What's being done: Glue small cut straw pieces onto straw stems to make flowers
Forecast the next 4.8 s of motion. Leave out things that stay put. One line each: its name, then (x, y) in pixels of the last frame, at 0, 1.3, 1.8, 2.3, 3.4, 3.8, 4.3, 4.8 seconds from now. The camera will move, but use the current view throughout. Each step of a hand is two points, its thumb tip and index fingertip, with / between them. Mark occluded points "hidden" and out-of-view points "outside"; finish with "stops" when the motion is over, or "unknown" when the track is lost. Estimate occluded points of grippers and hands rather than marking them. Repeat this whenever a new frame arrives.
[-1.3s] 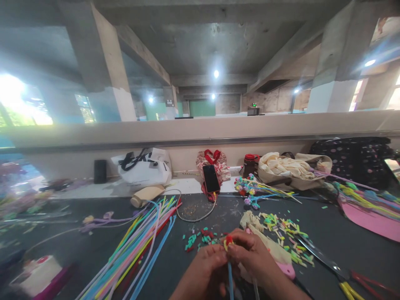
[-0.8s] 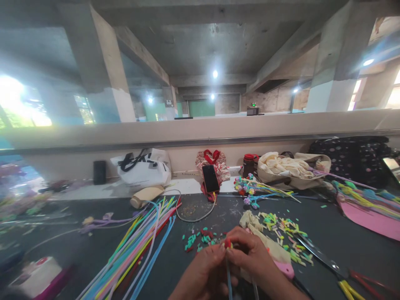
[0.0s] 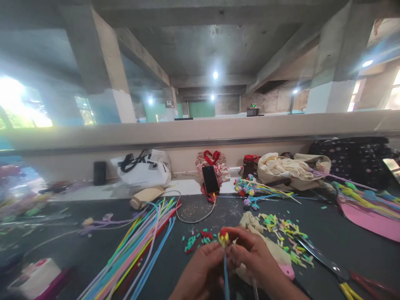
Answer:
blue straw stem with yellow and red flower head: (226, 265) (217, 240) (229, 270) (209, 247) (187, 284) (181, 280) (186, 269) (189, 267)
left hand: (228, 250)/(231, 259) (222, 245)/(224, 250) (222, 247)/(226, 248) (171, 221)/(171, 221) (177, 224)/(175, 228) (175, 226)/(175, 230) (183, 230)/(186, 231) (187, 233)/(190, 233)
right hand: (231, 249)/(223, 236) (220, 258)/(223, 274) (222, 256)/(224, 275) (242, 239)/(252, 258) (228, 251)/(224, 256) (202, 248)/(197, 244) (196, 255)/(190, 249) (212, 239)/(208, 239)

